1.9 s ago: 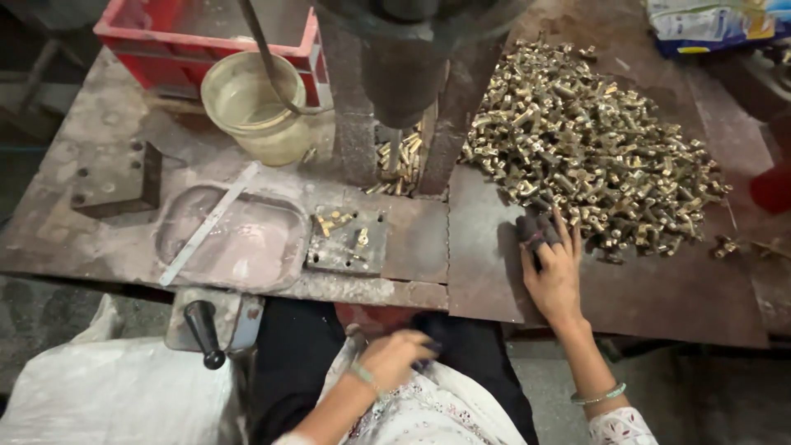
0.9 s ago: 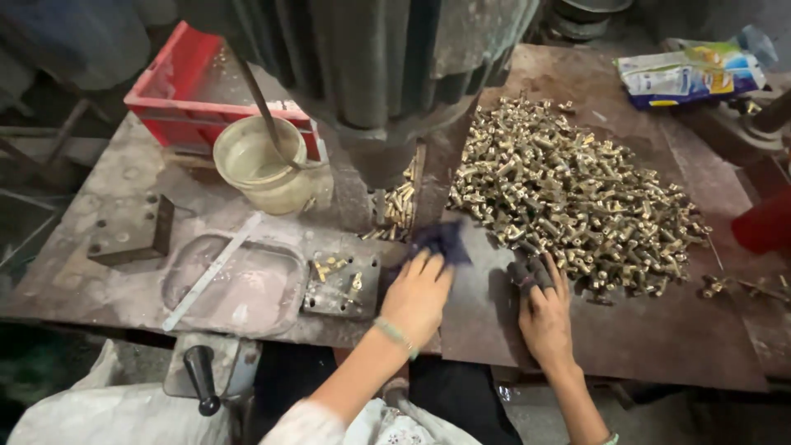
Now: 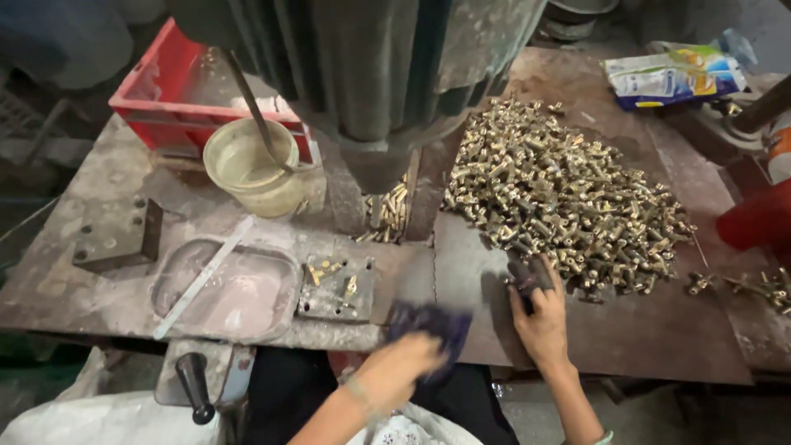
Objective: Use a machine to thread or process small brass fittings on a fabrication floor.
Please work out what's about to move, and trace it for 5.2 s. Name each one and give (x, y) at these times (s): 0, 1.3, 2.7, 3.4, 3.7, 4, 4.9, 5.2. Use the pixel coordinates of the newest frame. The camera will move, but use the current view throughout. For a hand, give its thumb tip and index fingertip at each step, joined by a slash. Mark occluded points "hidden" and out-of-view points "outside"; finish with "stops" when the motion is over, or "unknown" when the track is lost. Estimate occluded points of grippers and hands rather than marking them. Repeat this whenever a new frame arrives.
left hand: (404, 376)/(439, 358) (330, 342)/(331, 318) (530, 336)/(498, 252) (496, 320)/(452, 244) (502, 324)/(466, 244) (493, 335)/(453, 250) (430, 410)/(414, 363) (404, 382)/(393, 353)
right hand: (511, 289)/(520, 270) (437, 275)/(450, 250) (554, 266)/(556, 272) (583, 285)/(585, 282) (537, 281)/(553, 267) (596, 277)/(612, 279) (427, 286)/(424, 276) (373, 307)/(362, 290)

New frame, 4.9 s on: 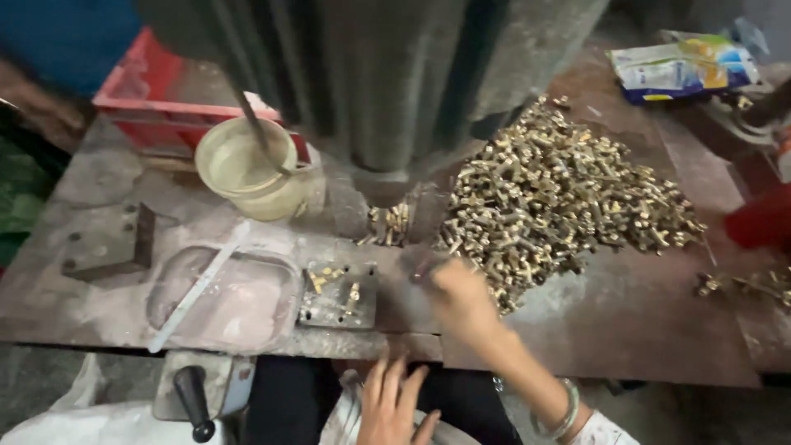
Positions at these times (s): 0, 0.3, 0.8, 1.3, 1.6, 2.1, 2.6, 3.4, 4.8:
brass fitting: (353, 295) (367, 289) (391, 278) (381, 226) (382, 229) (380, 230) (383, 228) (380, 230) (386, 227)
brass fitting: hidden hidden hidden hidden hidden hidden hidden (410, 376) (341, 292)
left hand: (435, 414)/(419, 366) (409, 388)/(398, 358) (403, 296)/(378, 268) (406, 370)/(391, 333) (457, 283)/(459, 261) (449, 305)/(448, 287) (449, 296)/(433, 284) (399, 344)/(402, 337) (413, 295)/(411, 289)
right hand: (432, 288)/(429, 279) (377, 311)/(365, 294) (384, 290)/(384, 269) (351, 217)/(353, 231) (361, 206)/(361, 230) (355, 211)/(357, 227) (355, 214)/(358, 226) (345, 235)/(348, 245) (349, 213)/(348, 217)

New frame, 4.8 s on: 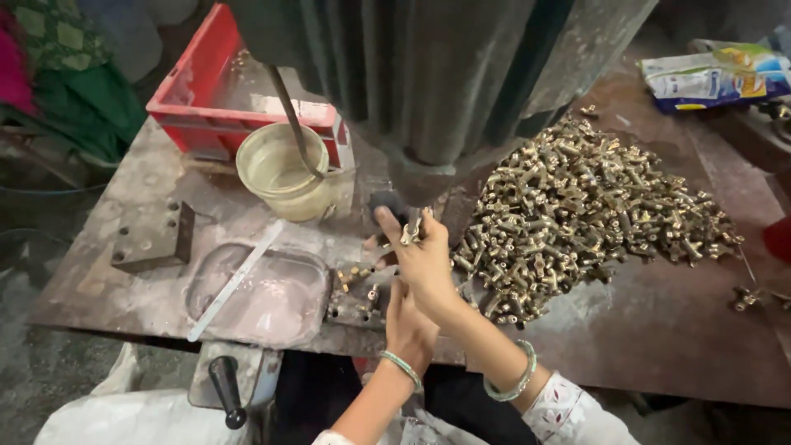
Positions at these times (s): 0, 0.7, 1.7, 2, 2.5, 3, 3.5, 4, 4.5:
brass fitting: (412, 230) (412, 229) (409, 228) (412, 230) (412, 220) (410, 243) (419, 259) hidden hidden
brass fitting: (372, 297) (372, 297) (372, 297) (372, 297) (372, 297) (372, 297) (382, 295) (390, 293) (398, 292)
brass fitting: hidden hidden hidden hidden (364, 231) (351, 252) (295, 241) (242, 231) hidden
left hand: (437, 298)/(435, 292) (299, 308)/(303, 304) (369, 324)/(362, 310) (351, 280)/(353, 256) (361, 252)/(337, 222) (360, 263)/(343, 226) (359, 282)/(361, 258) (278, 259)/(270, 243) (402, 290)/(390, 280)
right hand: (379, 214)/(377, 218) (385, 213)/(386, 229) (380, 219)/(386, 238) (381, 214)/(388, 237) (386, 223)/(386, 233) (387, 229)/(389, 244) (393, 257)/(395, 258) (426, 331)/(420, 314) (392, 319)/(393, 268)

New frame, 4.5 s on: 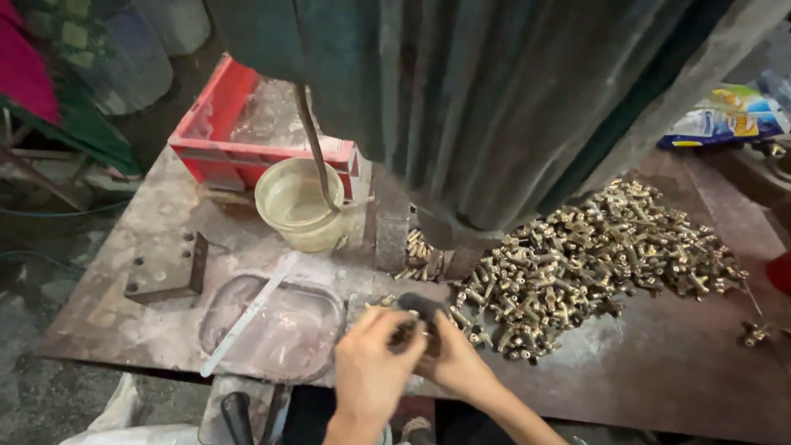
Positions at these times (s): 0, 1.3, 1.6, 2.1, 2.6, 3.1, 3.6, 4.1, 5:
brass fitting: (417, 329) (433, 266) stops
brass fitting: hidden (462, 405) (471, 353) (427, 348) (381, 342) stops
left hand: (422, 328)/(409, 318) (449, 419)/(456, 413) (437, 378)/(432, 343) (386, 356)/(390, 329) (412, 383)/(421, 364) (314, 346)/(319, 335) (379, 373)/(372, 362) (394, 357)/(383, 342) (374, 344)/(351, 294)
right hand: (408, 356)/(408, 302) (400, 279)/(419, 294) (399, 279)/(411, 290) (399, 281)/(419, 303) (413, 249)/(412, 259) (412, 252)/(411, 270) (406, 257)/(410, 271) (400, 264)/(404, 277) (413, 251)/(414, 265)

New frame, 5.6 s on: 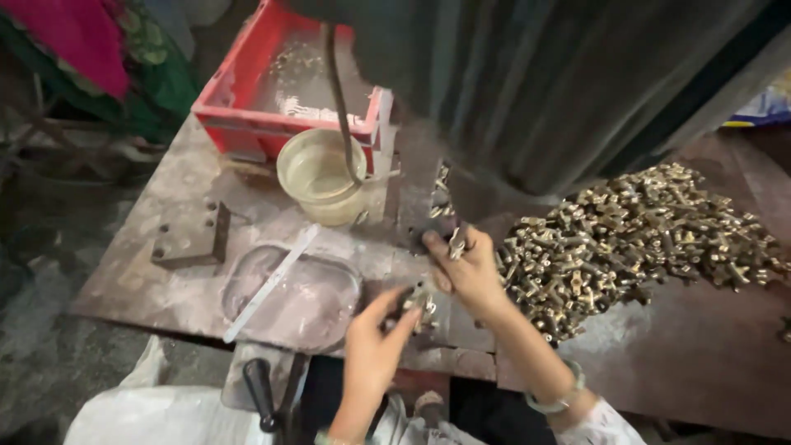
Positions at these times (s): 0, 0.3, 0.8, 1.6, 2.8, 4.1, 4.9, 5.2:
brass fitting: (457, 242) (456, 242) (458, 238) (446, 303) hidden hidden hidden hidden
brass fitting: (429, 309) (429, 309) (429, 309) hidden (480, 241) (501, 238) (456, 240) (451, 234)
brass fitting: (408, 304) (409, 338) (410, 344) (402, 314) hidden hidden hidden hidden
left hand: (412, 316)/(406, 294) (408, 351)/(400, 327) (410, 354)/(398, 326) (419, 305)/(408, 279) (419, 312)/(399, 280) (427, 326)/(435, 303) (335, 314)/(338, 305) (336, 312)/(334, 301)
right hand: (430, 230)/(434, 244) (430, 232)/(433, 251) (433, 220)/(437, 244) (446, 289)/(444, 279) (432, 233)/(433, 252) (420, 255)/(428, 258) (422, 230)/(426, 251) (428, 228)/(433, 250)

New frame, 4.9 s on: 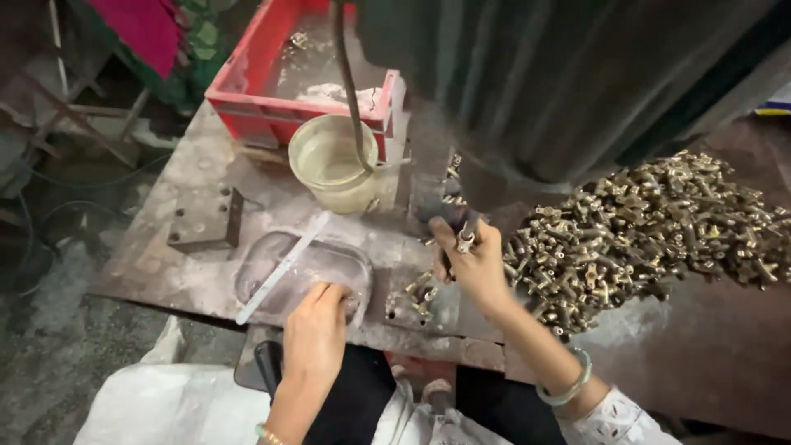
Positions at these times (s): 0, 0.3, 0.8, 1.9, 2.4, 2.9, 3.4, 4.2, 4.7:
brass fitting: (467, 234) (470, 230) (468, 234) (469, 237) (469, 239) (468, 266) hidden hidden hidden
brass fitting: (426, 300) (426, 300) (426, 300) (426, 300) (426, 300) hidden hidden (467, 238) (466, 231)
brass fitting: hidden hidden hidden (413, 311) (420, 302) (357, 266) (292, 228) hidden hidden
left hand: (344, 305)/(347, 295) (345, 302)/(343, 291) (412, 341)/(409, 328) (414, 328)/(405, 297) (414, 309)/(405, 285) (426, 294)/(430, 269) (332, 256)/(311, 228) (448, 307)/(424, 264) (512, 298)/(524, 265)
right hand: (433, 221)/(437, 243) (438, 220)/(443, 242) (440, 217)/(441, 236) (437, 220)/(438, 244) (436, 226)/(443, 253) (447, 264)/(445, 259) (467, 331)/(458, 322) (447, 232)/(447, 230) (436, 243)/(446, 235)

